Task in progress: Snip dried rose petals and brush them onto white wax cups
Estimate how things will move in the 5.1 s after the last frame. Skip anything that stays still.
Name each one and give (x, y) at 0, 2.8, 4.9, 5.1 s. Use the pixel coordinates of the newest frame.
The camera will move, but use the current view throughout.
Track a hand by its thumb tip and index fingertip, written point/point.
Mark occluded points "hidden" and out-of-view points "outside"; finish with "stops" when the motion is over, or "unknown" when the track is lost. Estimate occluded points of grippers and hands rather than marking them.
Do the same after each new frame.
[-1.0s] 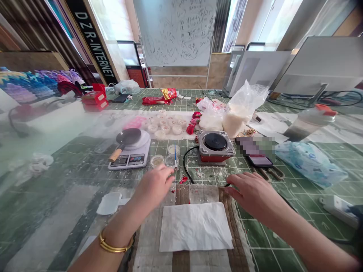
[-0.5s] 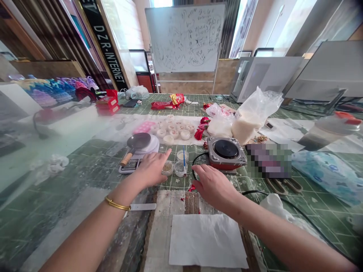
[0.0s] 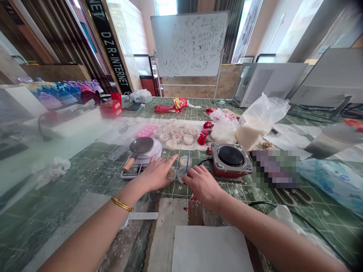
thin blue brush: (187, 165) (269, 217) stops
wax cup with petal flecks: (171, 175) (178, 127) hidden hidden
left hand: (169, 179)/(177, 156) (179, 128)/(179, 119) (198, 196)/(199, 201) (197, 194)/(198, 201)

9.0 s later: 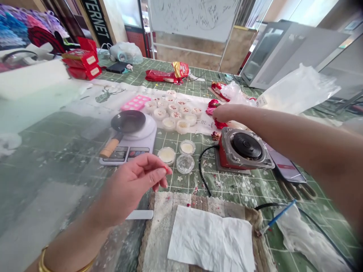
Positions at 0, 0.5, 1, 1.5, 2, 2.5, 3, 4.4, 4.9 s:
thin blue brush: (278, 216) (278, 216) (278, 216) (278, 216) (278, 216) (278, 216) (278, 216) (300, 205) (302, 207)
small red rose petal: (168, 171) hidden hidden hidden (193, 243) (214, 236) (199, 236) hidden (207, 243)
small metal thread snips: hidden hidden hidden hidden hidden hidden hidden (320, 242) (307, 240)
crumpled white tissue: (306, 238) (306, 238) (306, 238) (306, 238) (306, 238) (306, 238) (307, 242) (328, 202) (334, 214)
right hand: (220, 121)/(220, 122) (223, 122)/(227, 122) (220, 113)/(219, 110) (184, 192)/(179, 184) (238, 208)/(235, 208) (234, 194)/(228, 192) (319, 234)/(309, 234) (341, 224)/(332, 217) (334, 263)/(330, 257)

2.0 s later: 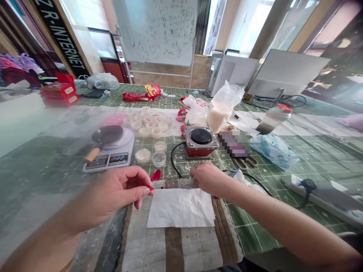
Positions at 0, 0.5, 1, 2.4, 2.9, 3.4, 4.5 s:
thin blue brush: (234, 173) (234, 173) (234, 173) (242, 169) (245, 171) stops
small red rose petal: (151, 189) (176, 196) (168, 201) hidden (176, 208) (177, 203) (170, 202)
small metal thread snips: hidden hidden hidden (249, 186) (249, 191) (244, 184) (234, 188)
crumpled white tissue: (245, 180) (245, 180) (249, 192) (257, 163) (261, 169) stops
left hand: (151, 188)/(149, 190) (175, 195)/(176, 200) (168, 201)/(168, 205) unknown
right hand: (197, 179)/(197, 180) (195, 171)/(192, 172) (247, 181)/(243, 184) (256, 170)/(254, 169) (263, 200)/(262, 197) (255, 190)/(251, 188) (239, 200)/(243, 203)

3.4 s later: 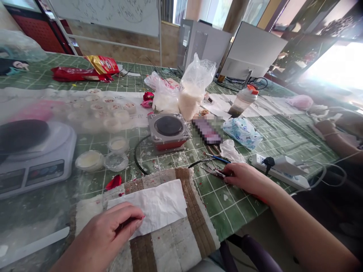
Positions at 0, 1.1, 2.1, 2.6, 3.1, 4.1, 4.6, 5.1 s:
small red rose petal: (142, 217) (128, 223) (137, 219) (134, 219) (132, 202) (139, 195) (140, 210) (141, 212)
small metal thread snips: (217, 173) (206, 186) (157, 193) (153, 190) (156, 175) (159, 185) (158, 191) (154, 215)
left hand: (143, 220)/(143, 222) (123, 224)/(128, 219) (130, 220)/(136, 221) (126, 223)/(130, 229) (131, 205)/(131, 205) (140, 192)/(141, 197) (138, 216)/(140, 217) (141, 214)/(143, 213)
right hand: (228, 178)/(224, 175) (212, 198)/(216, 201) (168, 190)/(169, 191) (165, 186)/(166, 188) (149, 184)/(147, 186) (144, 192)/(146, 196) (139, 218)/(145, 210) (152, 210)/(137, 216)

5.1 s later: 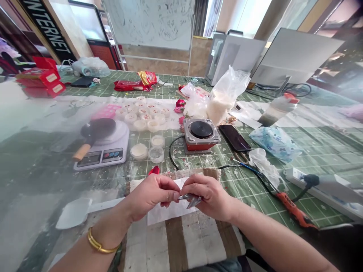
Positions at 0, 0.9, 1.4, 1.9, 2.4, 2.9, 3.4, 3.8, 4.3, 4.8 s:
small red rose petal: (180, 196) (180, 192) (181, 190) (177, 188) (180, 190) (180, 191) stops
small metal thread snips: (192, 200) (244, 128) (259, 132) (191, 199) (188, 195) stops
left hand: (182, 197)/(181, 197) (179, 196)/(179, 195) (180, 193)/(178, 192) (176, 191)/(175, 188) (180, 194)/(178, 191) (181, 195)/(179, 192) (181, 197)/(179, 194) stops
right hand: (190, 196)/(179, 197) (239, 131)/(239, 132) (245, 133)/(238, 132) (188, 204)/(194, 201) (185, 203)/(195, 201) (184, 202)/(196, 200) (186, 201)/(197, 201) stops

